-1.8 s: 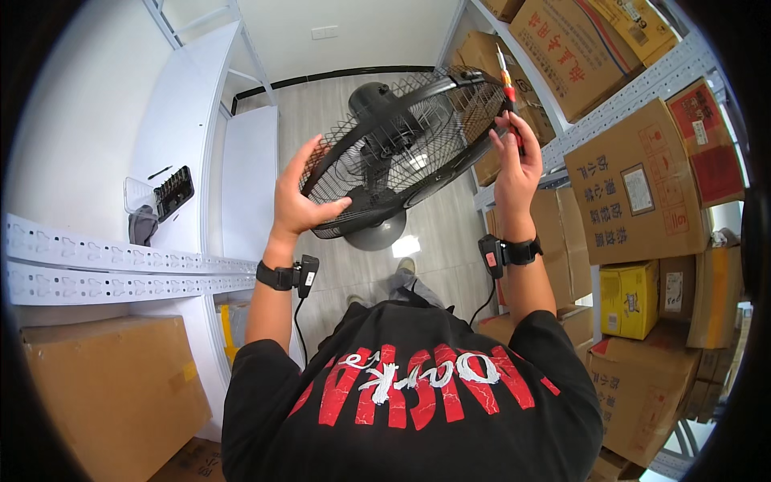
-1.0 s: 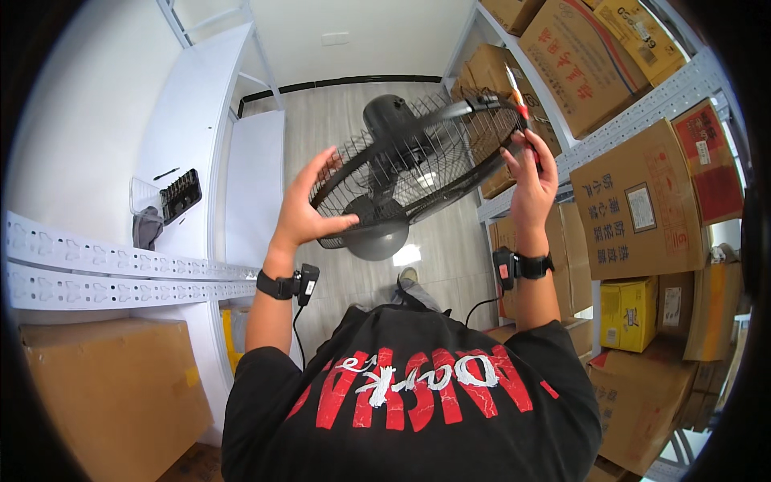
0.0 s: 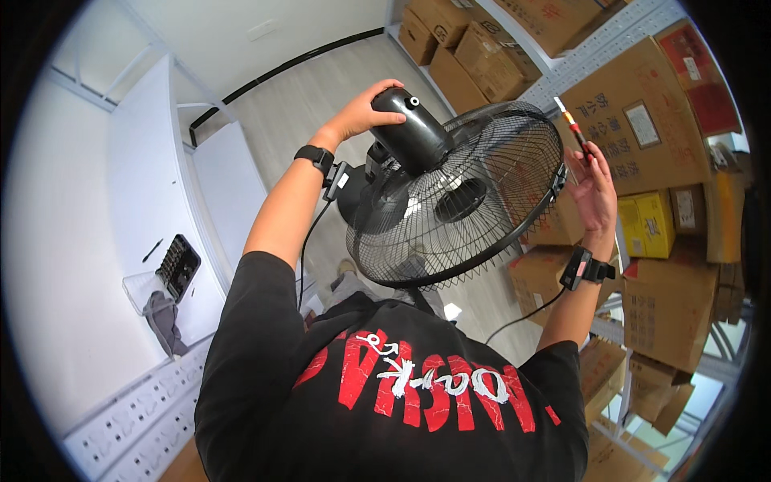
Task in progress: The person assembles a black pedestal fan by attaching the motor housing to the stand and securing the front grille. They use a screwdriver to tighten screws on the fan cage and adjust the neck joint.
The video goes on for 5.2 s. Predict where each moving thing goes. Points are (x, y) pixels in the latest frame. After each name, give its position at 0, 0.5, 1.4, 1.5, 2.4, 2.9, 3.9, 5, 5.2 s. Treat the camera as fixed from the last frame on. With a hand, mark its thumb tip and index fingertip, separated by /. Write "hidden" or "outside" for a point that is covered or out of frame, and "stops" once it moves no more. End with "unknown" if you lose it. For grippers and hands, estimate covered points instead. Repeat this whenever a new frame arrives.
black pedestal fan: (431, 166) (429, 157) (416, 128) (417, 132) (440, 152) (478, 187) (491, 213) (472, 241) (474, 250)
red and black screwdriver: (575, 130) (563, 186) (530, 107) (539, 116) (568, 122) (590, 196) (602, 342) (496, 432) (451, 426)
left hand: (402, 119)/(402, 88) (391, 102)/(385, 86) (354, 81)/(360, 76) (347, 86)/(357, 82) (391, 172)/(393, 161) (403, 206)/(405, 181) (441, 197)/(454, 171) (449, 218)/(451, 205) (454, 224)/(453, 214)
right hand: (595, 163)/(587, 145) (541, 201)/(565, 184) (484, 125)/(532, 94) (499, 135)/(540, 106) (550, 161)/(571, 112) (580, 249)/(600, 189) (583, 356)/(604, 346) (456, 422)/(476, 424) (408, 404)/(429, 414)

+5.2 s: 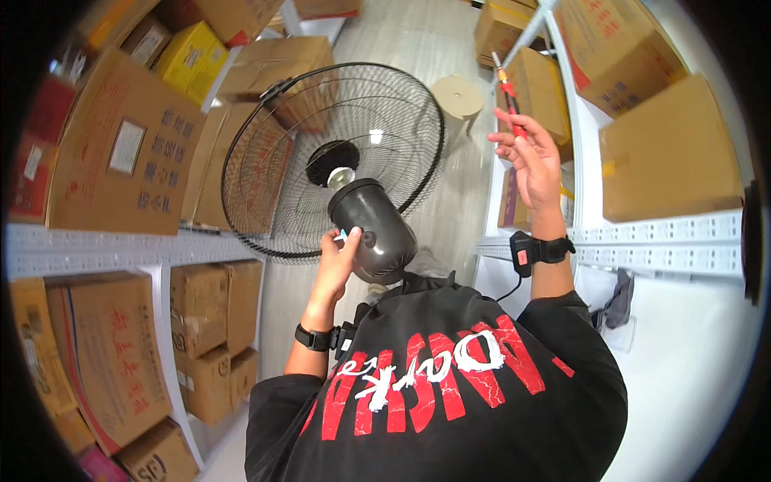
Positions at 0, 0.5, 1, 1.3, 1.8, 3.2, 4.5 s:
black pedestal fan: (352, 193) (338, 193) (346, 187) (335, 188) (338, 197) (329, 190) (338, 211)
red and black screwdriver: (510, 96) (561, 212) (578, 393) (575, 399) (565, 389) stops
left hand: (353, 229)/(342, 232) (316, 204)/(342, 203) (318, 190)/(349, 188) (291, 186)/(329, 182) (309, 188)/(336, 185) (302, 200)/(324, 190) (301, 221)/(327, 213)
right hand: (518, 140)/(510, 115) (539, 240)/(539, 220) (556, 386)/(565, 379) (551, 400)/(558, 392) (551, 395)/(558, 390) (559, 366)/(559, 356) (357, 260)/(360, 238)

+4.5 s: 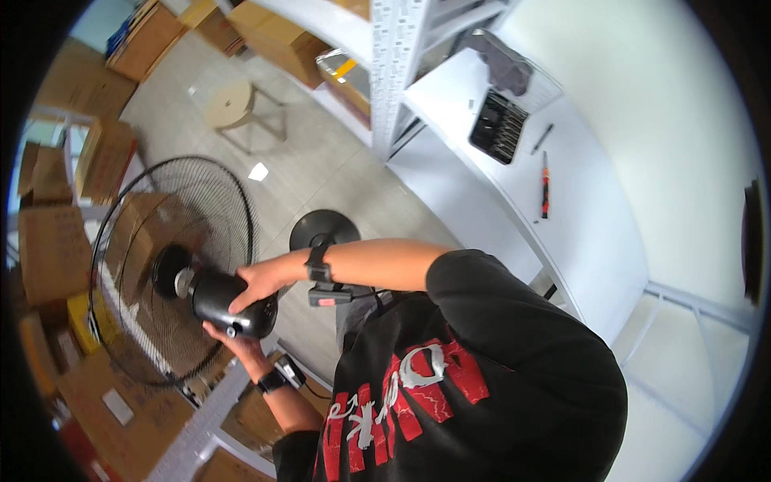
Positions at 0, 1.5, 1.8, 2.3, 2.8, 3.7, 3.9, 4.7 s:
black pedestal fan: (207, 292) (211, 286) (213, 291) (217, 298) (216, 305) (208, 344) (211, 341) (207, 317)
left hand: (200, 324)/(217, 295) (219, 306)/(222, 297) (222, 317)/(223, 303) (222, 331)/(227, 317) (223, 343)/(230, 325) (216, 379)/(215, 362) (216, 381)/(215, 362) (212, 356)/(213, 338)
right hand: (233, 313)/(242, 286) (264, 256)/(261, 245) (269, 278)/(265, 271) (264, 283)/(267, 277) (276, 291)/(273, 279) (271, 284)/(271, 281) (262, 259)/(264, 263) (245, 285)/(249, 289)

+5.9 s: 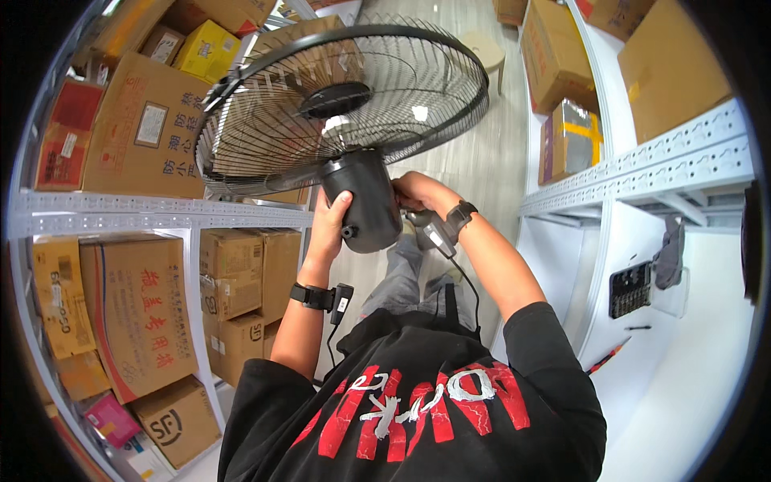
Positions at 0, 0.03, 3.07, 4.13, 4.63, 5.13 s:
black pedestal fan: (349, 160) (350, 158) (357, 155) (337, 154) (346, 145) (374, 132)
left hand: (346, 190)/(343, 176) (348, 188)/(345, 175) (401, 199)/(355, 172) (383, 197)/(344, 181) (411, 192)/(397, 171) (385, 217)/(384, 195)

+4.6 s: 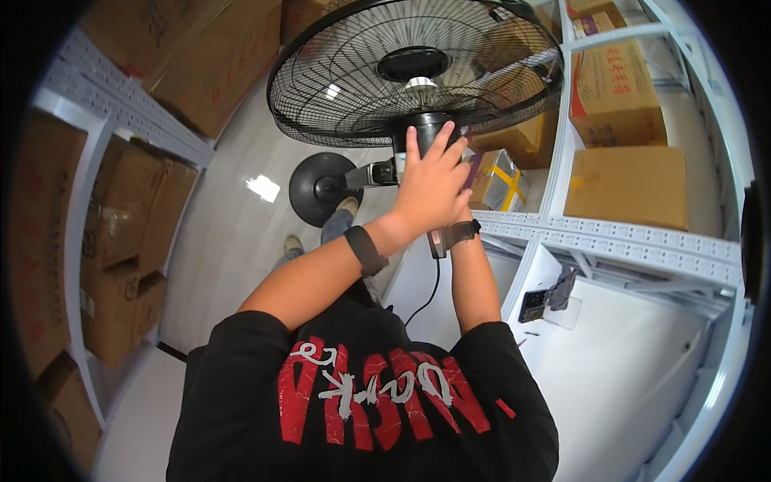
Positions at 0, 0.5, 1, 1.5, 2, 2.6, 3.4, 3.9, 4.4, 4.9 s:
black pedestal fan: (419, 118) (422, 116) (417, 119) (418, 122) (415, 117) (405, 114) (402, 105) (405, 113) (409, 110) (418, 110)
left hand: (465, 194)/(463, 171) (428, 203)/(439, 184) (415, 209)/(427, 194) (412, 215)/(426, 201) (399, 207)/(415, 193) (390, 196)/(405, 183) (409, 197)/(422, 184) (415, 203)/(423, 185) (415, 200)/(421, 184) (424, 196)/(428, 182)

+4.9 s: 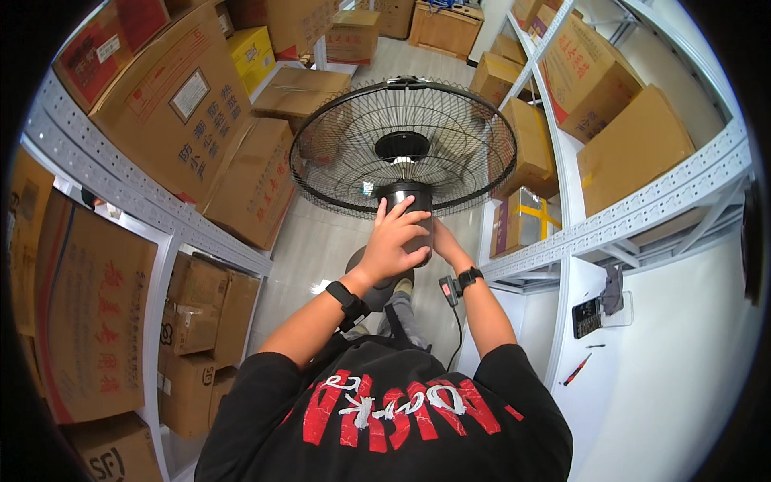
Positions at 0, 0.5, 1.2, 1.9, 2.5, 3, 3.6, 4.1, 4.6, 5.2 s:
left hand: (424, 249)/(423, 237) (420, 252)/(419, 237) (423, 252)/(423, 239) (411, 249)/(414, 235) (412, 241)/(414, 230) (403, 239)/(415, 208) (406, 241)/(408, 198) (414, 246)/(402, 223) (419, 251)/(402, 231) (422, 253)/(406, 234)
right hand: (420, 223)/(414, 219) (414, 231)/(410, 225) (419, 228)/(416, 223) (401, 232)/(403, 237) (404, 227)/(399, 224) (404, 218)/(403, 222) (410, 235)/(406, 220) (410, 233)/(406, 224) (410, 239)/(401, 235) (416, 244)/(409, 235)

